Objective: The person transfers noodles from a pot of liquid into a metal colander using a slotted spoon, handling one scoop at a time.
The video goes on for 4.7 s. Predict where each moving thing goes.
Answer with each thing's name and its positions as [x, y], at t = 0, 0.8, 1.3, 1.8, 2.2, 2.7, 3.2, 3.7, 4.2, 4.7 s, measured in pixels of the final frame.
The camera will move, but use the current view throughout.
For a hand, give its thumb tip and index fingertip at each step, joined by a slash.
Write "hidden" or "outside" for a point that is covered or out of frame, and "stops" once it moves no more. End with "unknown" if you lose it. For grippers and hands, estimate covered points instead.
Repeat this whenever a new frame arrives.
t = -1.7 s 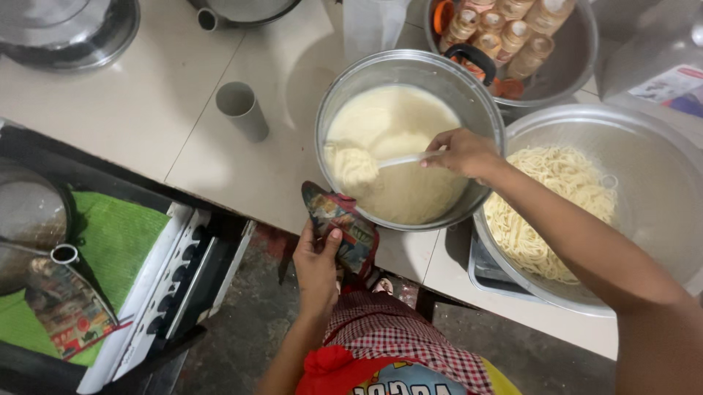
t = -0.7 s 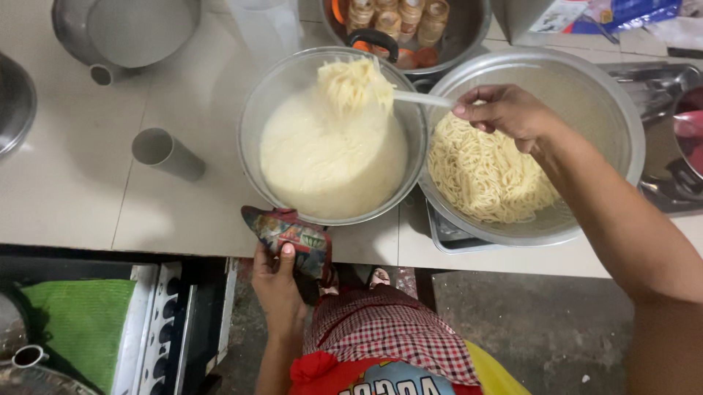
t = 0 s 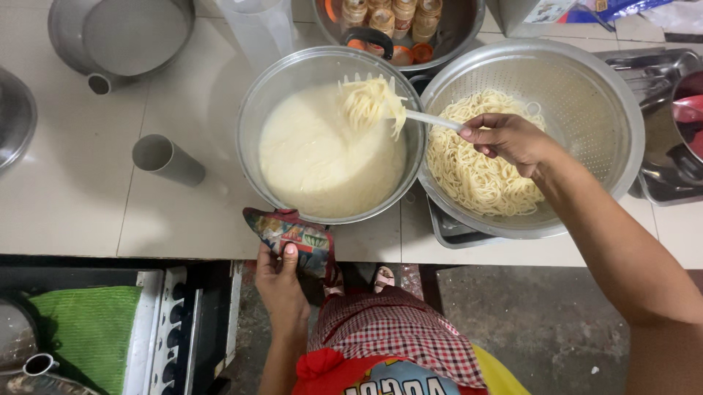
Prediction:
white plastic slotted pasta spoon: [420, 116] [437, 105] [650, 127] [595, 115] [577, 136] [567, 120] [374, 97] [344, 151] [326, 161] [319, 152]
scoop of yellow noodles: [373, 102] [374, 83] [581, 83] hidden hidden hidden hidden hidden hidden hidden
right hand: [463, 133]/[462, 135] [490, 133]/[484, 133] [699, 170]/[696, 159] [668, 142]/[662, 141] [647, 157]/[647, 159] [631, 153]/[622, 153] [421, 102]/[411, 91] [372, 141]/[369, 140] [354, 160]/[359, 150] [346, 150]/[352, 138]

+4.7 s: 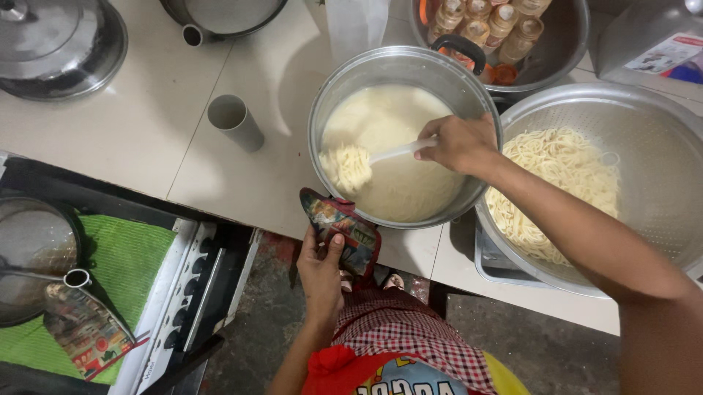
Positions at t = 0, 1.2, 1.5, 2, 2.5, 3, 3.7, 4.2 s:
white plastic slotted pasta spoon: [389, 154] [464, 136] [480, 138] outside outside [501, 104] [403, 160] [407, 184]
scoop of yellow noodles: [347, 169] [411, 125] [426, 126] [651, 91] hidden hidden hidden hidden
right hand: [418, 159]/[426, 148] [506, 156]/[504, 150] [527, 162]/[525, 159] outside outside [606, 142]/[594, 135] [429, 156]/[427, 153] [441, 180]/[440, 171]

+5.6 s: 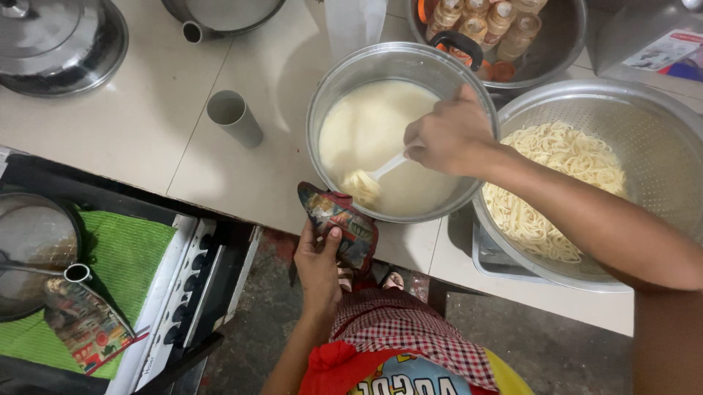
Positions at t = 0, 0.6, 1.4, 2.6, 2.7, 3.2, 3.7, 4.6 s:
white plastic slotted pasta spoon: [387, 168] [402, 154] [613, 106] [687, 216] [672, 224] [671, 199] [673, 196] outside
scoop of yellow noodles: [361, 187] [360, 172] [506, 88] hidden hidden hidden hidden hidden
left hand: [339, 229]/[319, 208] [340, 230]/[325, 210] [342, 239]/[331, 218] [339, 236]/[326, 216] stops
right hand: [411, 155]/[412, 151] [444, 144]/[444, 142] [682, 149]/[668, 130] outside outside outside outside/[696, 263] outside

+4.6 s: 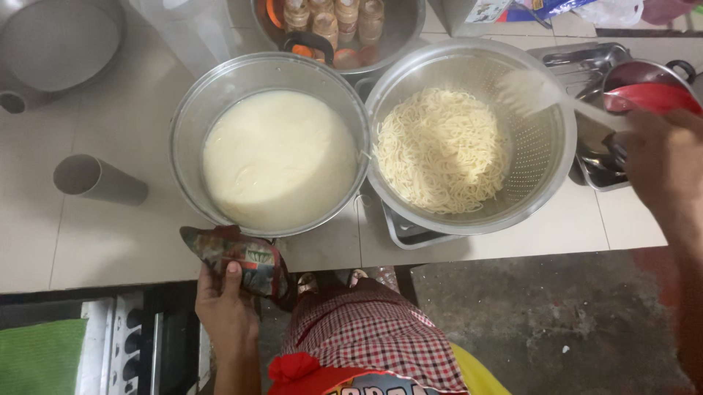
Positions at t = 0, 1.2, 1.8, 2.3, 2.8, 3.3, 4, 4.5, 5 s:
white plastic slotted pasta spoon: [567, 101] [318, 143] [323, 176] [308, 188] [294, 188] [317, 173] [337, 109] [567, 17] [549, 115]
colorful patterned pot holder: [237, 259] [235, 243] [240, 245] [240, 247] [233, 238] [249, 244] [242, 243] [237, 249] [241, 252]
large metal pot with black handles: [270, 145] [258, 136] [266, 138] [262, 142] [254, 140] [260, 143] [269, 139] [265, 141] [272, 139]
scoop of yellow noodles: hidden hidden [287, 199] [276, 207] [270, 207] [294, 201] [289, 134] [462, 8] hidden
left hand: [237, 263]/[219, 244] [233, 252]/[211, 238] [237, 253]/[211, 248] [235, 254]/[215, 243] [231, 243]/[210, 231] [247, 250]/[224, 236] [241, 249]/[222, 235] stops
right hand: [623, 133]/[625, 117] [346, 136]/[342, 129] [354, 156]/[350, 153] [348, 167]/[341, 164] [326, 164]/[324, 162] [345, 148]/[343, 138] [386, 100]/[383, 96] [599, 49]/[585, 47] [621, 122]/[619, 120]

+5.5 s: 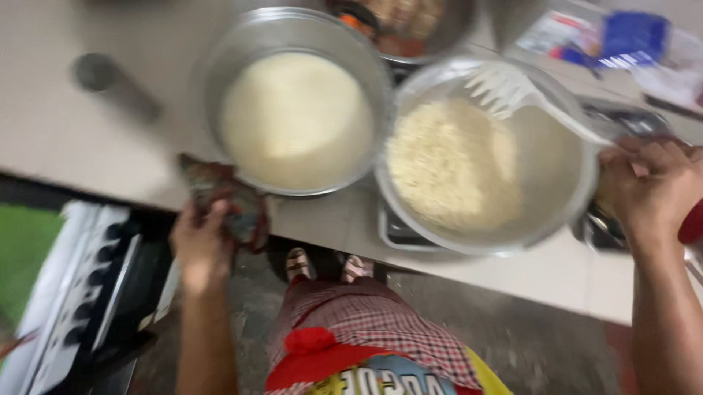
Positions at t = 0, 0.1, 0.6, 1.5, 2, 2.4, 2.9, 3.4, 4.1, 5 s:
white plastic slotted pasta spoon: [545, 106] [462, 93] [309, 90] [307, 152] [296, 157] [291, 158] [298, 152] [315, 124] [363, 82] [568, 145]
large metal pot with black handles: [297, 102] [292, 102] [292, 107] [287, 109] [288, 110] [289, 110] [291, 111] [297, 112] [304, 108] [307, 112]
scoop of yellow noodles: hidden hidden hidden [271, 165] [265, 173] [263, 174] [269, 171] [265, 143] [301, 82] [519, 149]
right hand: [613, 162]/[610, 159] [534, 132]/[533, 128] [331, 93]/[321, 83] [344, 148]/[344, 133] [335, 150]/[332, 134] [330, 151]/[326, 137] [334, 144]/[333, 129] [362, 123]/[359, 112] [422, 97]/[415, 86] [618, 175]/[618, 178]

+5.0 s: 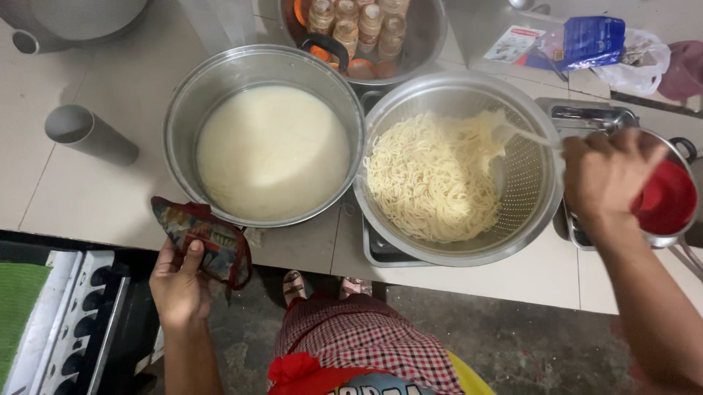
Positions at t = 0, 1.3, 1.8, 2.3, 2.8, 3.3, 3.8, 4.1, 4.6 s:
white plastic slotted pasta spoon: [523, 133] [285, 124] [253, 173] [247, 168] [230, 173] [228, 173] [230, 174] [251, 161] [296, 123]
colorful patterned pot holder: [204, 238] [217, 231] stops
scoop of yellow noodles: hidden hidden [228, 188] [217, 186] [207, 189] [206, 191] [208, 190] [221, 183] [235, 137]
right hand: [574, 155]/[575, 158] [300, 113]/[298, 104] [268, 156]/[284, 155] [263, 153]/[279, 147] [238, 148]/[268, 151] [234, 150]/[265, 152] [237, 150]/[267, 152] [270, 134]/[290, 129] [338, 112]/[343, 121]

